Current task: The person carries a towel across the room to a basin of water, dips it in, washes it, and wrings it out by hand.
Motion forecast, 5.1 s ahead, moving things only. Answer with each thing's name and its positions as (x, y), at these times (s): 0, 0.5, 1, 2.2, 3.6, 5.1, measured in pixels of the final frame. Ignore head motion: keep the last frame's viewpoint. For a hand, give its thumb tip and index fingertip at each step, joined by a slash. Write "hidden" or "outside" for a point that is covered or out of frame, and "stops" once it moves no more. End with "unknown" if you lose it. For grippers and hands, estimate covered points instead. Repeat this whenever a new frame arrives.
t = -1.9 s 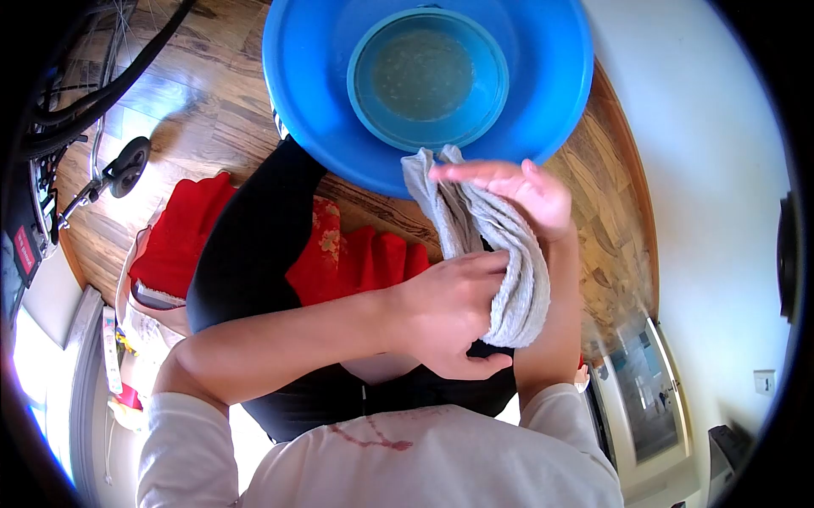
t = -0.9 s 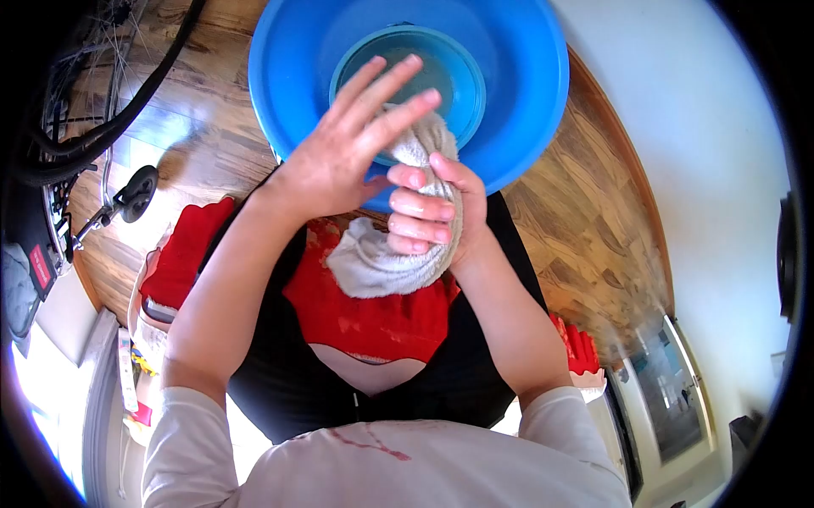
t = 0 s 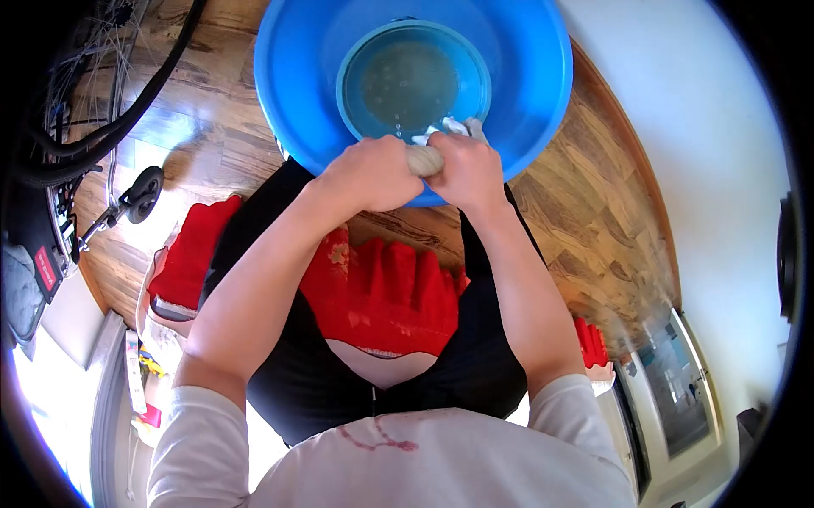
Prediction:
off-white towel: (426, 159) (432, 116) (411, 180) (445, 123) (434, 167) (438, 123)
left hand: (407, 182)/(395, 172) (390, 121)/(401, 66) (421, 142)/(430, 93) (448, 163)/(444, 158) (402, 161)/(408, 146) (437, 171)/(431, 166)
right hand: (431, 164)/(434, 150) (425, 143)/(428, 118) (412, 209)/(382, 204) (458, 111)/(440, 100) (437, 188)/(438, 163) (438, 96)/(440, 91)

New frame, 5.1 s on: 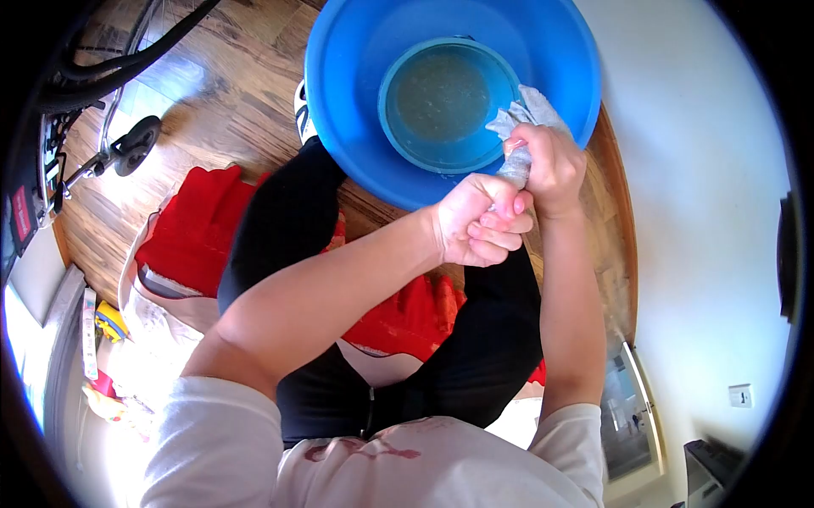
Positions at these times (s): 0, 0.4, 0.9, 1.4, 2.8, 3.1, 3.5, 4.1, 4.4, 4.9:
off-white towel: (516, 165) (532, 174) (510, 182) (501, 218) (492, 170) (495, 179) (527, 193) (505, 243) (478, 212) (481, 178)
left hand: (512, 209)/(510, 204) (521, 222)/(523, 220) (479, 179)/(482, 163) (488, 165)/(554, 143) (506, 189)/(488, 197) (504, 186)/(484, 166) (453, 186)/(524, 153) (525, 188)/(550, 166) (445, 198)/(446, 194) (482, 217)/(481, 205)
right hand: (512, 137)/(520, 136) (529, 146)/(542, 142) (505, 201)/(523, 181) (522, 187)/(492, 174) (495, 136)/(494, 136) (500, 186)/(504, 170) (510, 231)/(502, 219) (544, 315)/(540, 315) (478, 238)/(471, 219) (494, 168)/(493, 150)

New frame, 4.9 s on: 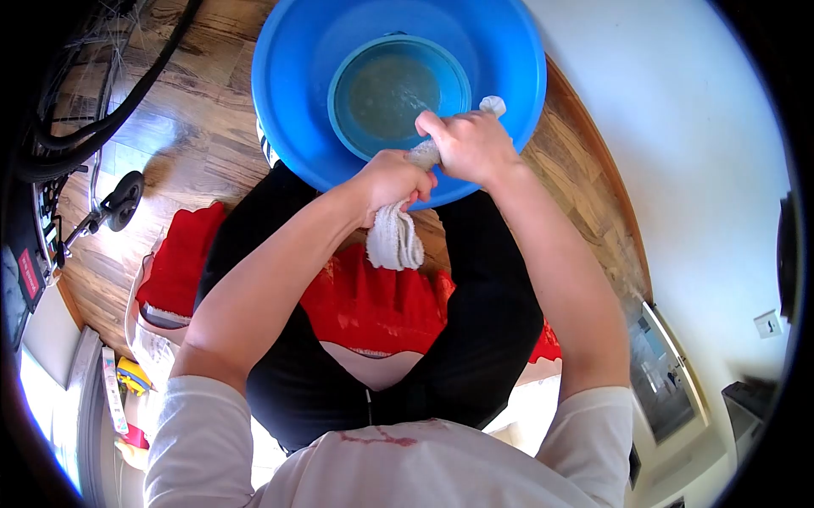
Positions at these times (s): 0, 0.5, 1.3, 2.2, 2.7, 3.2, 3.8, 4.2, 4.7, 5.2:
off-white towel: (424, 156) (428, 148) (440, 158) (414, 181) (417, 164) (412, 141) (390, 178) (412, 189) (423, 152) (412, 173)
left hand: (431, 193)/(427, 181) (446, 185)/(440, 170) (429, 154)/(398, 75) (382, 180)/(385, 169) (428, 197)/(422, 180) (403, 158)/(397, 122) (444, 163)/(421, 105) (394, 185)/(400, 175) (430, 195)/(437, 192) (422, 154)/(408, 139)
right hand: (437, 144)/(431, 128) (457, 130)/(459, 115) (455, 201)/(418, 181) (422, 216)/(423, 196) (430, 127)/(426, 124) (430, 153)/(412, 119) (429, 203)/(376, 191) (433, 247)/(421, 243) (453, 138)/(440, 118) (419, 96)/(416, 79)

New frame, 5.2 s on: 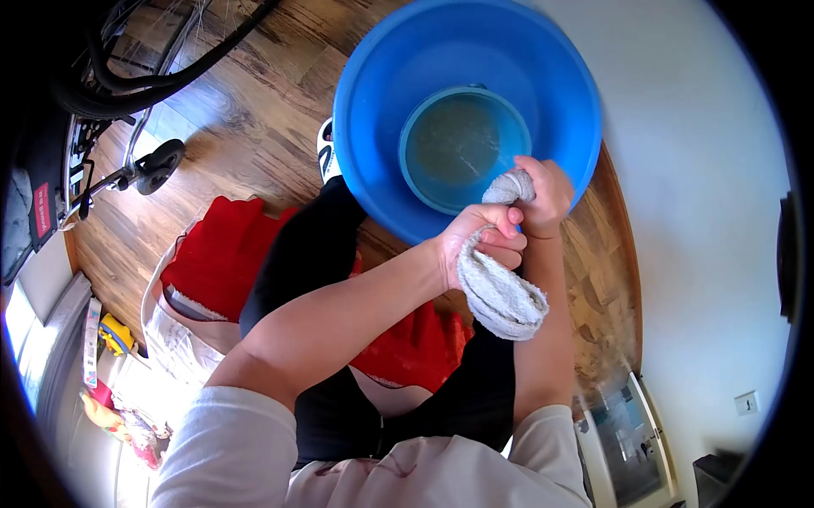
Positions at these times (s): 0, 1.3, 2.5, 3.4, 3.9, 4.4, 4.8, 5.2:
off-white towel: (496, 241) (510, 237) (498, 221) (530, 227) (528, 253) (561, 275) (562, 269) (534, 247)
left hand: (512, 229)/(507, 215) (509, 227)/(514, 199) (484, 206)/(488, 199) (510, 233)/(498, 206) (508, 259)/(516, 223) (525, 251)/(560, 225) (545, 244)/(593, 233) (517, 231)/(570, 187)
right hand: (510, 169)/(518, 157) (477, 277)/(553, 198) (495, 232)/(496, 220) (524, 248)/(540, 216) (567, 234)/(568, 232) (573, 283)/(600, 269) (575, 296)/(601, 281) (547, 271)/(558, 234)

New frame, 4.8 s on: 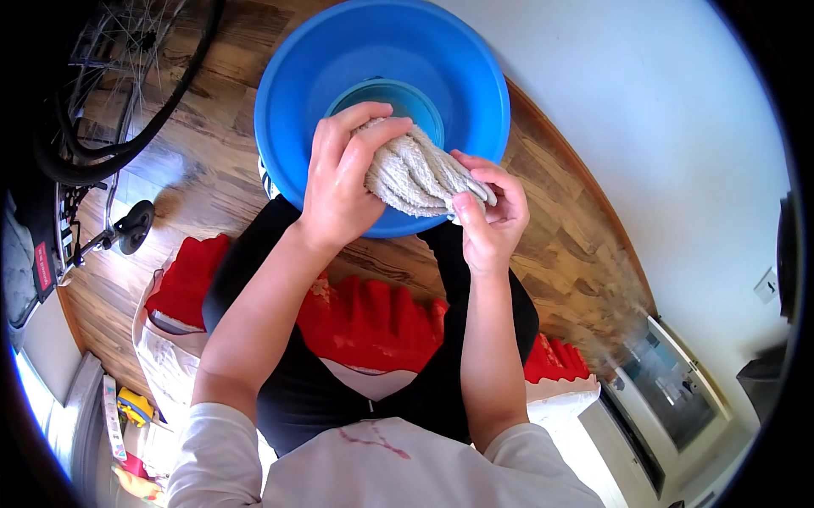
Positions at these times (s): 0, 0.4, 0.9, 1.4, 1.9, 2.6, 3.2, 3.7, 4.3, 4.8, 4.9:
off-white towel: (417, 171) (403, 171) (389, 229) (408, 228) (494, 206) (431, 165) (428, 186) (409, 179) (419, 176) (410, 168) (418, 174)
left hand: (399, 159)/(407, 120) (377, 162)/(389, 102) (401, 200)/(401, 196) (399, 187)/(394, 143) (538, 238)/(514, 209) (408, 146)/(419, 132) (396, 203)/(394, 188) (416, 221)/(416, 216) (424, 224)/(425, 217) (376, 187)/(370, 167) (379, 190)/(379, 169)
right hand: (453, 196)/(475, 173) (438, 194)/(437, 158) (406, 251)/(409, 245) (401, 247)/(386, 237) (444, 252)/(410, 219) (397, 172)/(410, 163) (445, 165)/(447, 176) (411, 143)/(421, 129) (423, 137)/(451, 127) (430, 129)/(410, 142) (428, 133)/(422, 146)

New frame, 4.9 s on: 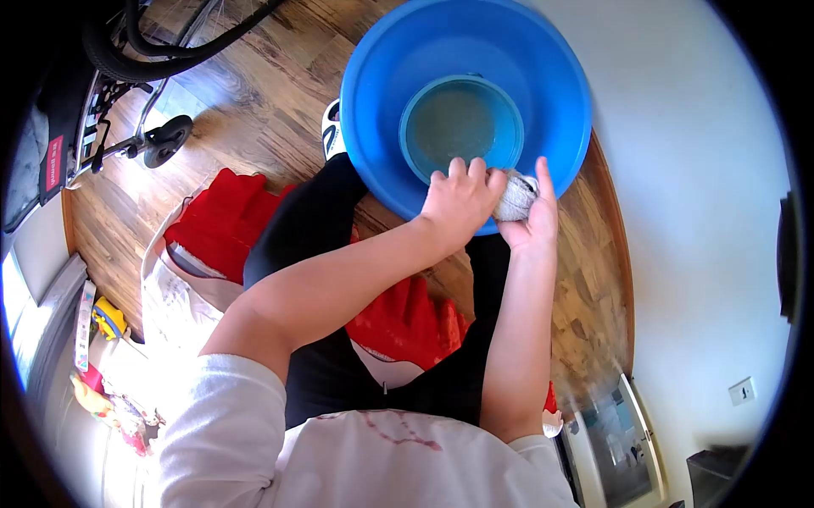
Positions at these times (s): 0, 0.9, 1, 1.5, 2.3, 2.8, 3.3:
off-white towel: (514, 196) (536, 227) (532, 227) (504, 179) (520, 200) (526, 230) (523, 213)
left hand: (472, 195)/(482, 177) (523, 271)/(529, 259) (519, 272)/(527, 258) (501, 205)/(474, 150) (502, 242)/(500, 234) (519, 276)/(528, 261) (524, 259)/(539, 244)
right hand: (536, 162)/(523, 169) (579, 216)/(582, 210) (582, 208)/(581, 203) (518, 151)/(531, 149) (535, 180)/(557, 182) (580, 215)/(582, 203) (576, 179)/(579, 188)

